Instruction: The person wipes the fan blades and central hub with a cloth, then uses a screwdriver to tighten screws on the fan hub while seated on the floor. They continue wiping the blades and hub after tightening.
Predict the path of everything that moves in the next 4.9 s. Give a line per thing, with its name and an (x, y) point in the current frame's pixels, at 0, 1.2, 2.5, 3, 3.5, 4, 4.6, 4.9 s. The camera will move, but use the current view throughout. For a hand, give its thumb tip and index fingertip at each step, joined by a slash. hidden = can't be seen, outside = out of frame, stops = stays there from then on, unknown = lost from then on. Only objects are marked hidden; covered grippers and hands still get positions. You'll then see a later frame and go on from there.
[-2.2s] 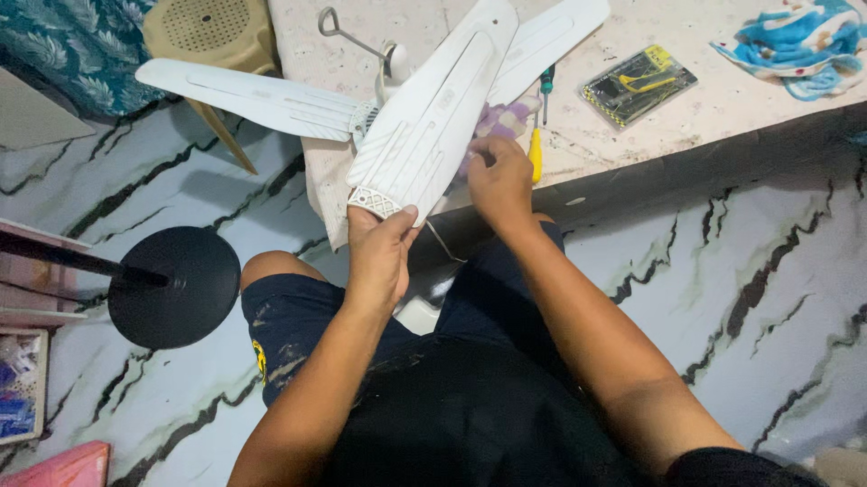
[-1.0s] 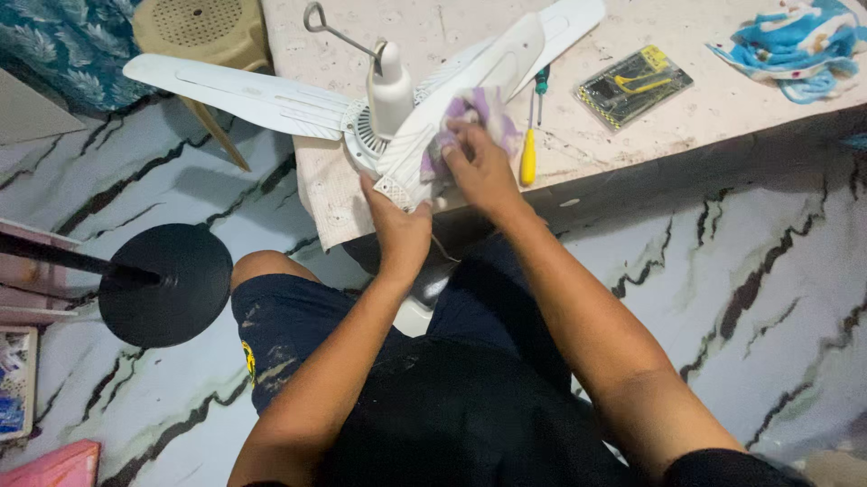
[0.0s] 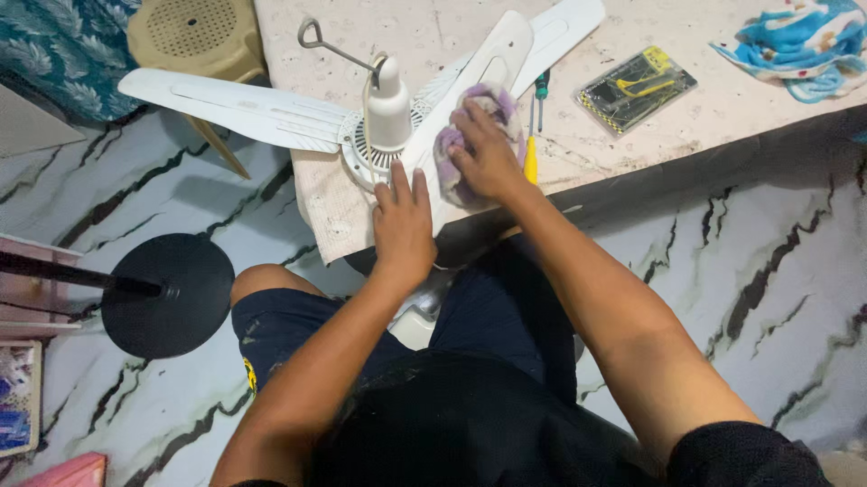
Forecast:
detached white fan blade: (458, 124) (454, 142) (464, 183) (471, 170) (471, 138) (485, 168) (484, 172) (483, 188)
purple and white cloth: (485, 130) (472, 72) (517, 77) (524, 86) (508, 62) (544, 13) (548, 48) (554, 59)
left hand: (421, 239)/(415, 172) (411, 251)/(404, 187) (493, 169)/(471, 110) (499, 150)/(470, 98) (464, 58)/(447, 55) (482, 87)/(480, 78) (492, 74)/(486, 70) (494, 93)/(482, 93)
right hand: (452, 152)/(456, 115) (450, 122)/(444, 108) (482, 106)/(475, 83) (525, 70)/(520, 66) (518, 62)/(512, 35) (545, 13)/outside (558, 19)/outside (562, 11)/(559, 24)

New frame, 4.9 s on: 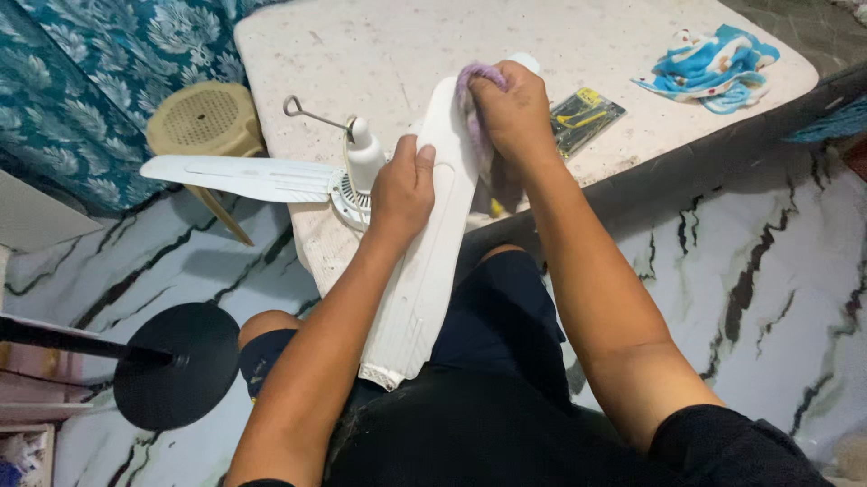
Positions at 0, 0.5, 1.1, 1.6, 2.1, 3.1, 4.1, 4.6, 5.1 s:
detached white fan blade: (433, 223) (431, 232) (428, 213) (432, 200) (415, 166) (451, 149) (451, 162) (459, 162) (446, 147)
purple and white cloth: (477, 115) (476, 155) (452, 171) (464, 169) (439, 248) (480, 180) (473, 154) (481, 132) (458, 175)
left hand: (428, 145)/(422, 147) (431, 158)/(423, 163) (418, 114)/(415, 129) (419, 99)/(414, 116) (396, 52)/(397, 75) (429, 147)/(420, 141) (436, 181)/(426, 176) (440, 194)/(430, 189) (425, 171)/(416, 169)
right hand: (474, 79)/(474, 89) (468, 82)/(470, 96) (465, 136)/(456, 121) (474, 121)/(463, 117) (440, 227)/(427, 200) (487, 135)/(475, 119) (468, 144)/(508, 99) (491, 93)/(507, 86) (457, 154)/(481, 139)

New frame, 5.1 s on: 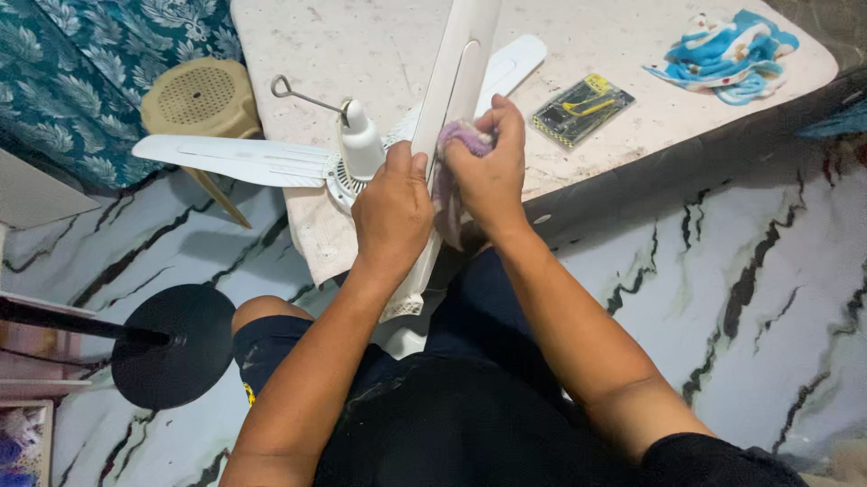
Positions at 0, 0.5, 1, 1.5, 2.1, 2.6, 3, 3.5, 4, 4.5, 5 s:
detached white fan blade: (442, 133) (433, 142) (416, 144) (414, 151) (424, 149) (424, 152) (426, 149) (423, 161) (422, 166) (422, 169) (421, 176)
purple and white cloth: (455, 162) (451, 171) (442, 167) (431, 174) (451, 178) (447, 150) (458, 189) (464, 193) (457, 212) (455, 221) (452, 231)
left hand: (420, 158)/(411, 155) (417, 149)/(408, 154) (412, 154)/(394, 151) (414, 157)/(391, 151) (422, 156)/(400, 150) (415, 155)/(400, 147) (412, 159)/(397, 144) (400, 156)/(400, 146) (402, 156)/(402, 147) (401, 162)/(401, 112) (395, 166)/(404, 125)
right hand: (454, 141)/(479, 125) (459, 114)/(469, 126) (469, 135)/(481, 120) (444, 175)/(432, 153) (470, 115)/(468, 126) (432, 130)/(436, 91) (451, 96)/(437, 75) (448, 105)/(441, 96) (446, 155)/(435, 142) (448, 154)/(430, 141) (442, 165)/(428, 157)

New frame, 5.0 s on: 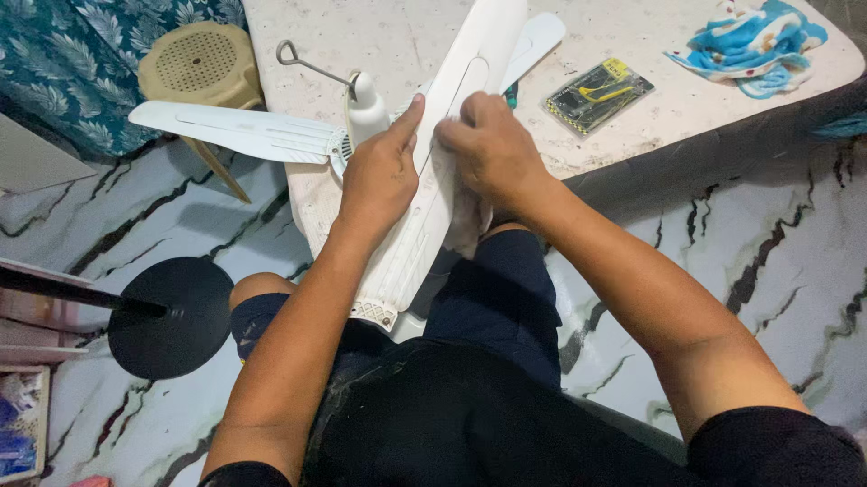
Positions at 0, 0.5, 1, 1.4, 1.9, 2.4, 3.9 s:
purple and white cloth: (466, 214) (463, 216) (459, 220) (483, 195) (458, 239) (452, 251) (499, 86)
left hand: (410, 143)/(421, 98) (411, 141)/(422, 102) (411, 140)/(422, 105) (410, 143)/(420, 110) (405, 130)/(412, 98) (405, 129)/(412, 96) (416, 158)/(403, 118)
right hand: (459, 144)/(445, 135) (458, 143)/(445, 130) (446, 152)/(440, 143) (464, 119)/(455, 107) (431, 186)/(422, 174) (435, 187)/(426, 174) (482, 79)/(492, 67)

